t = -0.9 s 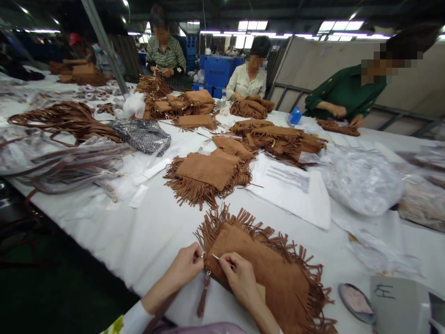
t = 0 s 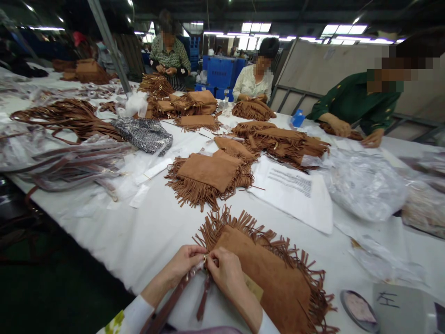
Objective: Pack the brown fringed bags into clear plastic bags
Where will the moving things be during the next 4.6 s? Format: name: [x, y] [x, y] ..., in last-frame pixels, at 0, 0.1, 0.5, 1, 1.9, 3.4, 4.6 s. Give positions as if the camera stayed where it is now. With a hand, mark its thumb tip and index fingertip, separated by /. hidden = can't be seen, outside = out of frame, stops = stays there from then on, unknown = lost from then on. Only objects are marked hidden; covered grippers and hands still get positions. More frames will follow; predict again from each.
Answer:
kraft paper hang tag with string: [253, 288] [253, 288] [243, 287] [231, 286] hidden [206, 245] hidden
left hand: [207, 255]/[207, 252] [207, 256]/[207, 253] [203, 244]/[200, 249] [206, 230]/[206, 232] [208, 245]/[207, 253] [201, 244]/[200, 238] [181, 234]/[180, 234]
right hand: [211, 257]/[209, 265] [211, 255]/[208, 263] [211, 255]/[207, 256] [211, 244]/[209, 252] [212, 244]/[210, 253] [211, 246]/[206, 246] [228, 290]/[227, 269]

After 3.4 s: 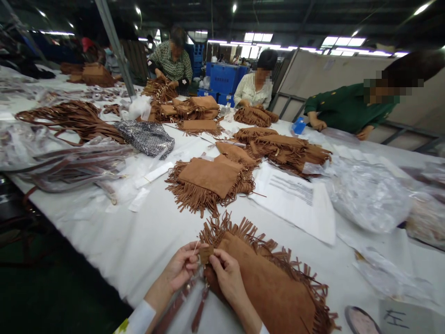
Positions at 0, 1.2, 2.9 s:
brown fringed suede bag: [264, 281] [262, 285] [254, 292]
kraft paper hang tag with string: [205, 253] hidden [191, 260]
left hand: [200, 252]/[199, 246] [179, 241]/[179, 241] [219, 277]/[216, 273]
right hand: [211, 255]/[205, 254] [227, 302]/[226, 279] outside

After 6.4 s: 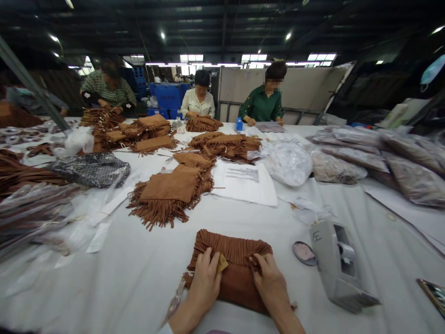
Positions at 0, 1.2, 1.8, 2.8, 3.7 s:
left hand: [213, 271]/[219, 253] [202, 279]/[195, 250] [230, 285]/[229, 254] [178, 283]/[181, 284] [213, 279]/[212, 283]
right hand: [257, 264]/[252, 255] [246, 271]/[248, 252] [246, 271]/[246, 253] [245, 270]/[246, 253] [234, 286]/[234, 259]

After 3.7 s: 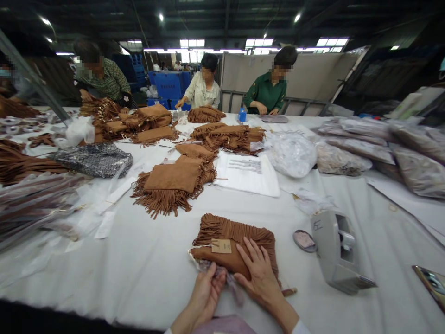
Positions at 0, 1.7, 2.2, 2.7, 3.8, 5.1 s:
brown fringed suede bag: [235, 250] hidden hidden hidden [241, 257] [236, 258]
kraft paper hang tag with string: [221, 246] hidden hidden hidden hidden [223, 255]
small clear plastic sleeve: hidden hidden [309, 199] [286, 223] [214, 238] [213, 241]
right hand: [238, 270]/[237, 245] [277, 231]/[276, 220] [291, 191]/[295, 192] [288, 209]/[286, 211] [215, 260]/[208, 261] [288, 234]/[278, 221]

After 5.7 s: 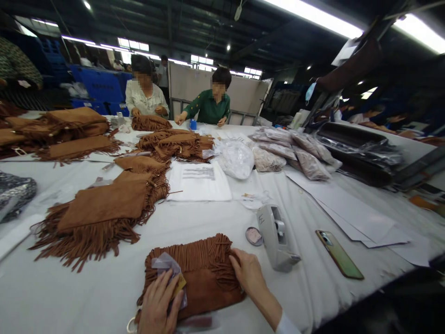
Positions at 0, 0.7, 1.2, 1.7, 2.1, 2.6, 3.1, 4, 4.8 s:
brown fringed suede bag: [195, 280] [193, 279] [193, 277] [192, 277] [193, 270] stops
kraft paper hang tag with string: [180, 282] [180, 283] [180, 284] [179, 296] [172, 291] stops
small clear plastic sleeve: [167, 268] [166, 267] [166, 267] [169, 265] [171, 262] [165, 243] stops
left hand: [177, 293]/[179, 274] [176, 294]/[178, 275] [177, 292]/[178, 274] [175, 296]/[180, 282] [166, 267]/[164, 248] [182, 206]/[183, 194] [169, 186]/[169, 184] [199, 183]/[197, 192] [177, 175]/[180, 176]
right hand: [230, 257]/[225, 255] [244, 276]/[233, 255] [227, 252]/[227, 238] [215, 258]/[212, 248] [251, 239]/[250, 234] [210, 196]/[210, 202] [199, 192]/[200, 192] [199, 185]/[200, 191] [198, 178]/[199, 175]

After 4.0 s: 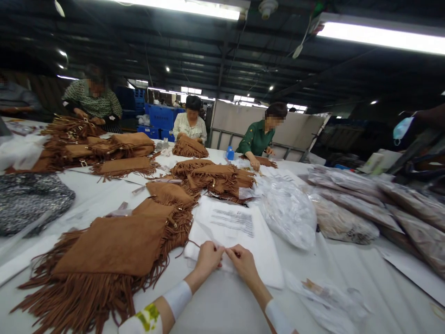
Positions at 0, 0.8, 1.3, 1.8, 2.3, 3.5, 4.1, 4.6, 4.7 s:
large clear plastic bag with printed text: [228, 232] [227, 230] [221, 238] [210, 322] [202, 302] outside stops
left hand: [229, 245]/[223, 256] [201, 228]/[205, 229] [175, 233]/[172, 239] [152, 296]/[145, 295] outside outside outside outside outside
right hand: [228, 247]/[228, 256] [230, 242]/[232, 235] unknown

